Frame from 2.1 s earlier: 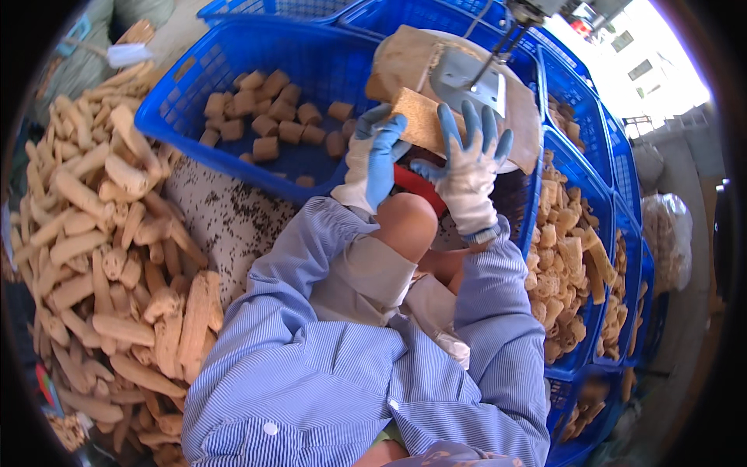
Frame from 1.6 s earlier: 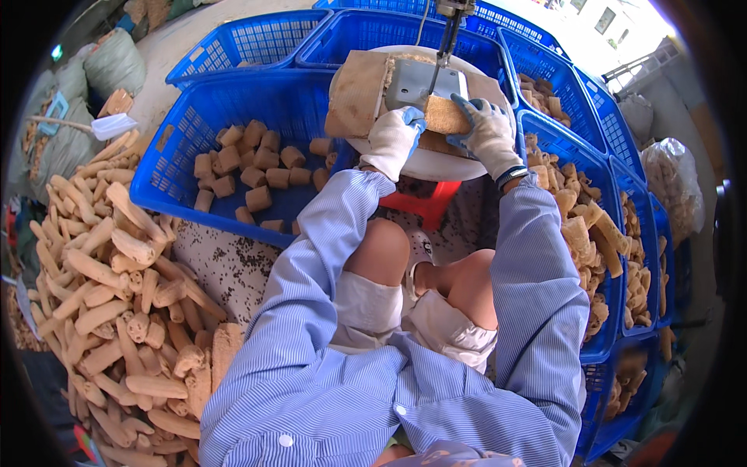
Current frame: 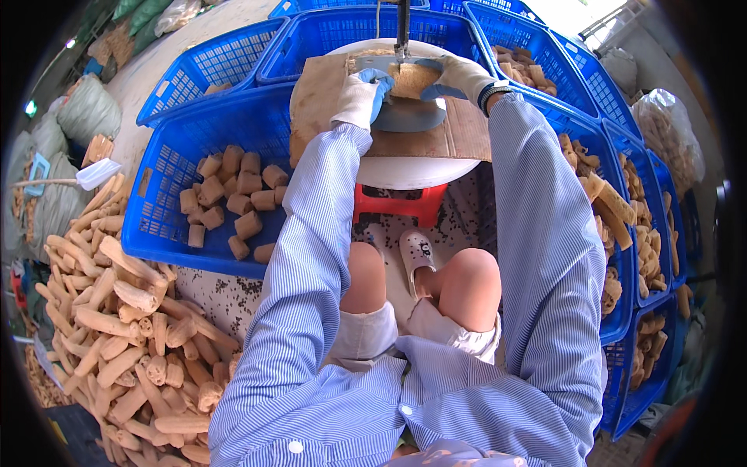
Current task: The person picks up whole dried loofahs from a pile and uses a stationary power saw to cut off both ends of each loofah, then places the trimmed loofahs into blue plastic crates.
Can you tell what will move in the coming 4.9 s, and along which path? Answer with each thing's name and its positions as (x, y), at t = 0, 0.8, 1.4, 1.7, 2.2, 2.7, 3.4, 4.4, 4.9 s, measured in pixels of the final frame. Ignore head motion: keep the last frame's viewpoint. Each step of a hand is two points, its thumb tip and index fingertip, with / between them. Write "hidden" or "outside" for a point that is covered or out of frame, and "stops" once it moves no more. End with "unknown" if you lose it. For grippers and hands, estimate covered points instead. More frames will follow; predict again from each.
short loofah section: (413, 79) (556, 202) (546, 242) (454, 151) (389, 104) (394, 99) (394, 89) (392, 84) (385, 79)
left hand: (389, 81)/(388, 80) (495, 148)/(490, 142) (547, 219)/(541, 203) (428, 153)/(428, 125) (367, 108)/(358, 84) (369, 101)/(357, 77) (363, 84)/(357, 71) (361, 64)/(352, 69) (360, 55)/(351, 68)
right hand: (423, 95)/(430, 67) (562, 224)/(556, 176) (540, 258)/(575, 215) (479, 174)/(491, 130) (415, 116)/(425, 89) (414, 114)/(428, 86) (409, 96)/(427, 77) (404, 97)/(415, 69) (403, 84)/(417, 67)

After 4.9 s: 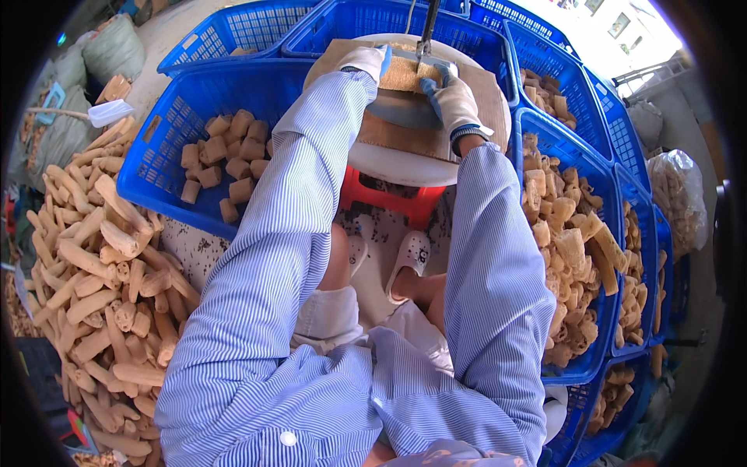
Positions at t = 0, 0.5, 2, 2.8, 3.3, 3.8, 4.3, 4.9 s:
long curved loofah: hidden hidden (273, 292) (310, 87) (510, 131) (497, 121) (506, 115) (517, 108)
left hand: (386, 45)/(375, 57) (381, 44)/(368, 54) (275, 319)/(257, 306) (277, 208)/(292, 105) (381, 129)/(351, 75) (406, 98)/(403, 84) (402, 86)/(400, 81) (403, 70)/(401, 68)
right hand: (421, 81)/(439, 68) (424, 77)/(441, 66) (547, 173)/(546, 164) (276, 190)/(435, 19) (433, 150)/(448, 76) (437, 128)/(448, 81) (436, 109)/(450, 76) (432, 92)/(450, 70)

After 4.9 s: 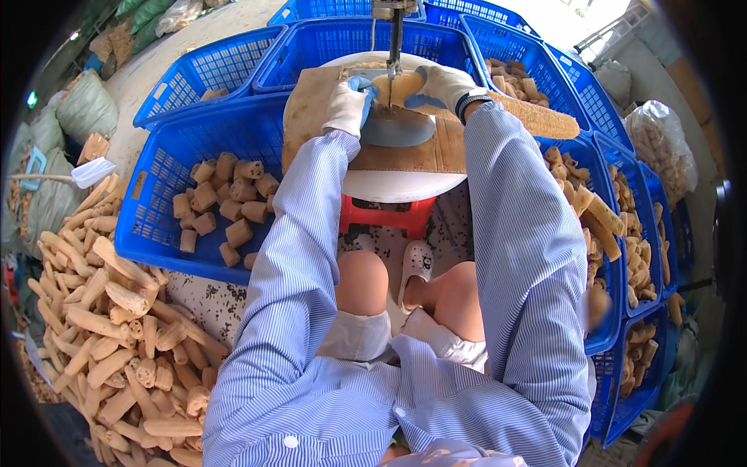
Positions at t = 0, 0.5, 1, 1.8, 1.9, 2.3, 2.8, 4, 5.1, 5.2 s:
long curved loofah: (490, 105) (576, 207) (612, 253) (455, 118) (455, 119) (456, 118) (460, 107) (491, 138) (432, 110) (431, 109)
left hand: (375, 90)/(373, 88) (453, 142)/(451, 134) (540, 228)/(533, 187) (358, 119)/(349, 93) (357, 119)/(345, 90) (356, 118)/(353, 85) (353, 98)/(352, 82) (330, 115)/(309, 97) (364, 116)/(352, 89) (364, 112)/(351, 87)
right hand: (407, 106)/(420, 80) (517, 209)/(540, 146) (537, 253)/(561, 206) (428, 138)/(416, 89) (428, 137)/(415, 90) (422, 134)/(412, 91) (414, 126)/(419, 83) (419, 156)/(421, 101) (423, 134)/(413, 89) (423, 131)/(414, 90)

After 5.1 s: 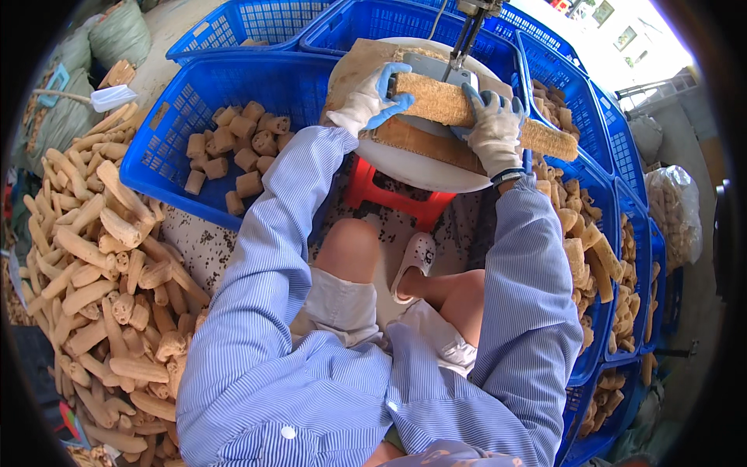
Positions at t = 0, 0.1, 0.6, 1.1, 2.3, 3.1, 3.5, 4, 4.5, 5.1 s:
long curved loofah: (479, 111) (478, 110) (466, 97) (487, 92) (459, 113) (457, 97) (460, 89) (474, 99) (445, 143) (416, 110)
left hand: (413, 98)/(408, 69) (413, 94)/(407, 67) (412, 63)/(403, 61) (409, 54)/(399, 54) (415, 99)/(409, 73) (412, 76)/(411, 64) (414, 63)/(407, 56) (351, 46)/(311, 38) (432, 124)/(433, 109) (373, 87)/(369, 70)
right hand: (462, 131)/(465, 87) (464, 129)/(465, 87) (459, 106)/(474, 81) (459, 99)/(469, 70) (454, 132)/(463, 91) (454, 113)/(469, 83) (452, 101)/(469, 79) (462, 113)/(475, 86) (453, 148)/(462, 109) (460, 129)/(470, 108)

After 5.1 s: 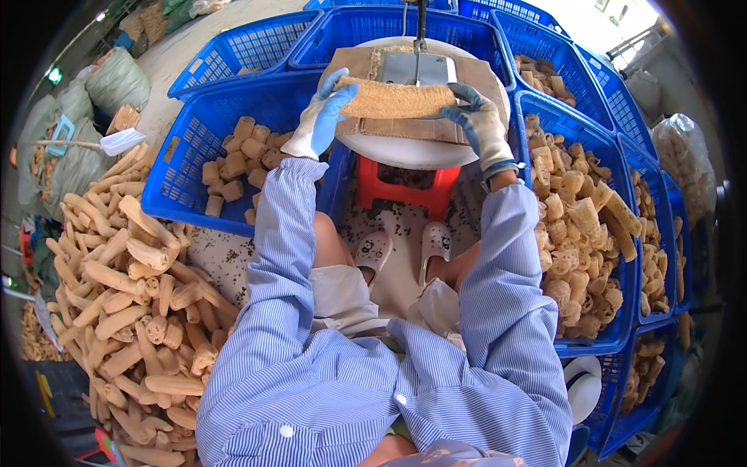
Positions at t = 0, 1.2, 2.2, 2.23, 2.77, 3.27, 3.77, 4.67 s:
long curved loofah: (397, 100) (384, 75) (279, 74) (276, 73) (306, 62) (245, 110) (283, 95) hidden
small loofah end piece: hidden hidden (557, 121) (563, 124) (582, 134) (582, 131) (600, 155) hidden
left hand: (351, 87)/(347, 74) (346, 55)/(339, 56) (240, 100)/(249, 92) (235, 99)/(238, 91) (285, 99)/(259, 87) (272, 113)/(300, 100) (287, 115)/(313, 106) (230, 160)/(204, 155)
right hand: (442, 109)/(448, 88) (426, 79)/(433, 78) (558, 135)/(555, 131) (564, 139)/(562, 135) (584, 147)/(582, 144) (585, 146)/(579, 138) (598, 162)/(595, 156) (561, 179)/(562, 181)

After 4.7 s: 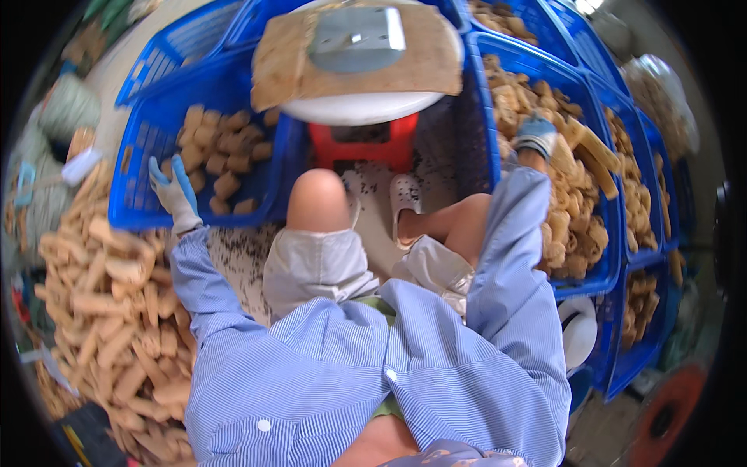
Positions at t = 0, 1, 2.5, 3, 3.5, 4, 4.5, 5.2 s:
slender loofah: hidden (197, 357) (385, 65) (376, 41) (369, 31) (392, 35) (421, 60) (386, 50)
left hand: (179, 156)/(153, 157) (196, 352)/(198, 336) (323, 100)/(308, 56) (317, 51)/(298, 33) (310, 19)/(288, 24) (264, 39)/(243, 40) (478, 114)/(446, 51) (347, 47)/(345, 40)
right hand: (529, 118)/(530, 120) (516, 83)/(515, 81) (391, 87)/(395, 50) (376, 56)/(386, 28) (393, 26)/(398, 18) (387, 43)/(392, 25) (407, 72)/(405, 38) (378, 64)/(375, 32)

